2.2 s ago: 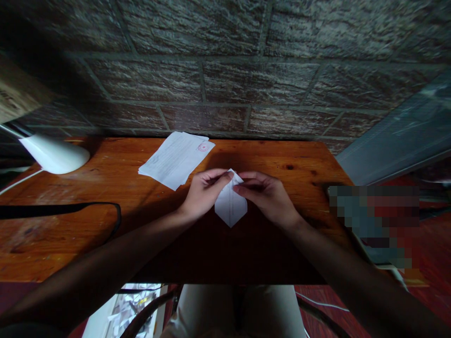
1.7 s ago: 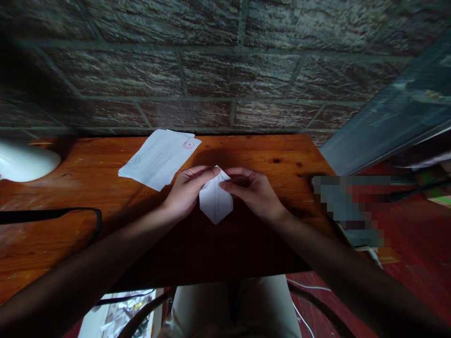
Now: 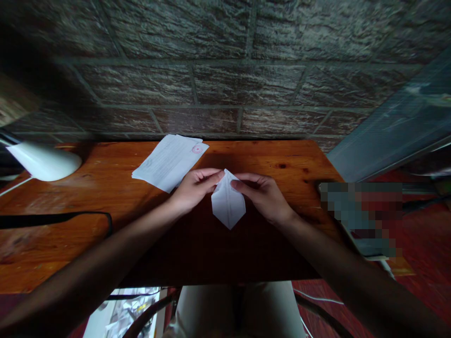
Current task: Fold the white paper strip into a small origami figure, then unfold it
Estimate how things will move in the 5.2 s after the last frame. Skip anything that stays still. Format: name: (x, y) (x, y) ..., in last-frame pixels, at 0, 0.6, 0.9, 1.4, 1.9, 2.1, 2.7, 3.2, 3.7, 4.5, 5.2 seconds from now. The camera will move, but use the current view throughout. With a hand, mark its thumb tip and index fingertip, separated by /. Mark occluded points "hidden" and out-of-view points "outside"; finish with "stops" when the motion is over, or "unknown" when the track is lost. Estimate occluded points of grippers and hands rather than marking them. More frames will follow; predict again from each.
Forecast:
white origami paper strip: (228, 200) (227, 201) (229, 203) (223, 203) (232, 187) (233, 185) (222, 173) (227, 172) (224, 173) (228, 177) (232, 172)
left hand: (227, 174)/(230, 177) (228, 178)/(230, 178) (228, 175)/(227, 183) (224, 171)/(215, 183) (230, 176)/(232, 183) (230, 178)/(234, 183) (220, 166)/(223, 172) (227, 173)/(230, 178) (220, 168)/(225, 170) (226, 173)/(225, 167) (221, 173)/(223, 169)
right hand: (232, 183)/(227, 178) (230, 186)/(227, 181) (229, 186)/(229, 179) (226, 192)/(221, 181) (236, 180)/(237, 168) (237, 177)/(239, 163) (230, 205)/(227, 188) (233, 186)/(231, 186) (239, 194)/(227, 188) (241, 182)/(238, 168) (247, 180)/(241, 173)

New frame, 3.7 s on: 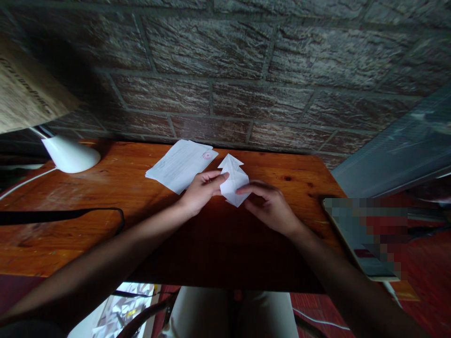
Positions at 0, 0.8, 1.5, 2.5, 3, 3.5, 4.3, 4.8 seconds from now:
white origami paper strip: (234, 180) (237, 184) (242, 180) (246, 178) (244, 181) (243, 185) (241, 180) (242, 181)
left hand: (231, 175)/(234, 178) (236, 180)/(235, 175) (231, 180)/(233, 177) (236, 183)/(230, 173) (235, 186)/(231, 181) (233, 185)/(236, 179) (234, 185)/(234, 175) (237, 190)/(237, 176)
right hand: (246, 201)/(236, 195) (249, 190)/(248, 177) (256, 189)/(250, 182) (251, 189)/(252, 182) (250, 190)/(246, 184) (251, 193)/(245, 188) (245, 196)/(240, 188) (246, 190)/(247, 185)

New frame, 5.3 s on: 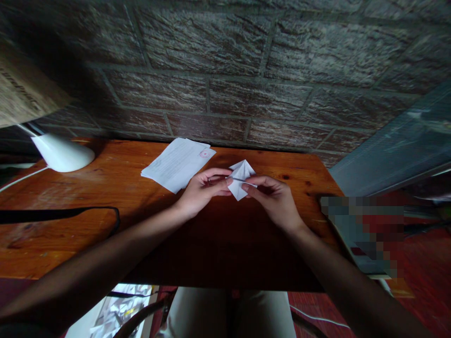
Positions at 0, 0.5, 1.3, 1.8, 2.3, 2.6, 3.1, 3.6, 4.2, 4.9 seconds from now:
left hand: (233, 181)/(233, 173) (233, 180)/(232, 172) (236, 183)/(237, 186) (237, 183)/(238, 185) (238, 180)/(237, 183) (234, 181)/(235, 181) (233, 182)/(234, 179) (235, 185)/(234, 180) (229, 182)/(227, 173) (230, 178)/(231, 174)
right hand: (244, 187)/(245, 183) (244, 190)/(244, 183) (241, 191)/(254, 189) (243, 187)/(245, 179) (241, 189)/(243, 180) (239, 191)/(241, 181) (240, 192)/(244, 181) (241, 190)/(244, 179) (235, 203)/(237, 190) (242, 189)/(241, 189)

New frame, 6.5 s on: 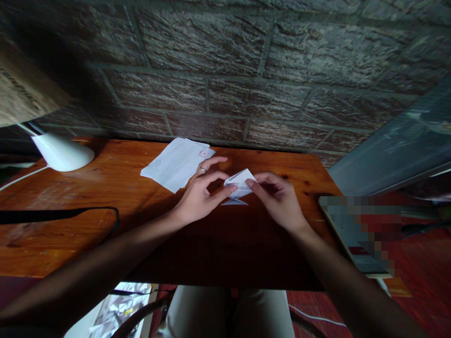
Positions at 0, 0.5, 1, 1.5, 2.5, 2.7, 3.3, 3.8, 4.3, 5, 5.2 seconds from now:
white origami paper strip: (239, 186) (238, 188) (235, 189) (236, 189) (234, 188) (234, 188) (235, 190) (238, 182) (234, 181) (235, 175) (235, 176)
left hand: (235, 190)/(233, 182) (238, 189)/(234, 189) (234, 188)/(230, 189) (235, 183)/(233, 185) (230, 178)/(230, 181) (230, 178)/(230, 180) (231, 186)/(230, 183) (228, 183)/(230, 169) (231, 181)/(232, 176) stops
right hand: (248, 183)/(247, 181) (245, 184)/(243, 185) (240, 194)/(239, 190) (241, 190)/(239, 189) (247, 182)/(244, 174) (244, 188)/(242, 179) (241, 196)/(240, 188) (250, 186)/(247, 186) (246, 190)/(238, 188) (240, 190)/(238, 188) (239, 190)/(239, 188)

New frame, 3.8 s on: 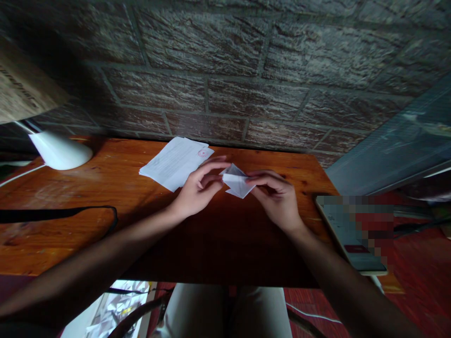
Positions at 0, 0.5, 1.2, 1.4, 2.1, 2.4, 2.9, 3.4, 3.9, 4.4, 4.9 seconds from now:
white origami paper strip: (237, 181) (232, 180) (233, 174) (233, 175) (234, 177) (232, 175) (232, 176) (232, 174) (235, 170) (241, 186) (239, 185)
left hand: (227, 182)/(229, 168) (229, 180)/(230, 175) (228, 181)/(229, 176) (228, 182)/(229, 176) (232, 187)/(236, 178) (231, 184)/(234, 177) (227, 180)/(231, 174) (229, 180)/(232, 175) (224, 170)/(225, 170) (232, 181)/(236, 184) (232, 185)/(234, 179)
right hand: (248, 185)/(245, 185) (244, 189)/(236, 187) (238, 189)/(236, 186) (238, 189)/(238, 187) (240, 187)/(245, 183) (239, 188)/(243, 182) (238, 192)/(241, 182) (237, 191)/(242, 185) (248, 180)/(248, 177) (251, 175)/(251, 175) (249, 178)/(249, 173)

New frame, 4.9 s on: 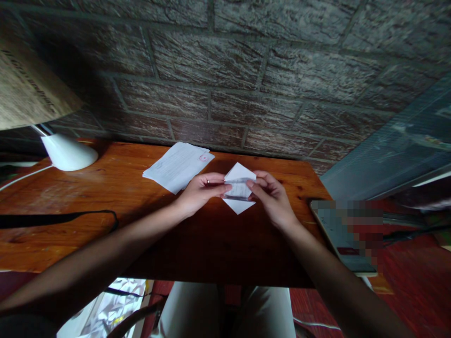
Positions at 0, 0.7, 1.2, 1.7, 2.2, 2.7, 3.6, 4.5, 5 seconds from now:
white origami paper strip: (239, 188) (236, 194) (240, 193) (242, 192) (241, 190) (248, 190) (247, 175) (249, 170) (242, 168)
left hand: (232, 188)/(234, 183) (231, 188)/(229, 180) (234, 193)/(234, 188) (232, 197)/(234, 191) (229, 208)/(236, 201) (246, 210)/(248, 205) (231, 178)/(231, 179) (223, 168)/(217, 182) (212, 162)/(214, 164)
right hand: (248, 182)/(248, 177) (241, 189)/(242, 184) (243, 186)/(238, 186) (246, 182)/(244, 187) (253, 177)/(250, 190) (260, 172)/(257, 189) (272, 166)/(269, 173) (290, 160)/(285, 164) (280, 163)/(276, 166)

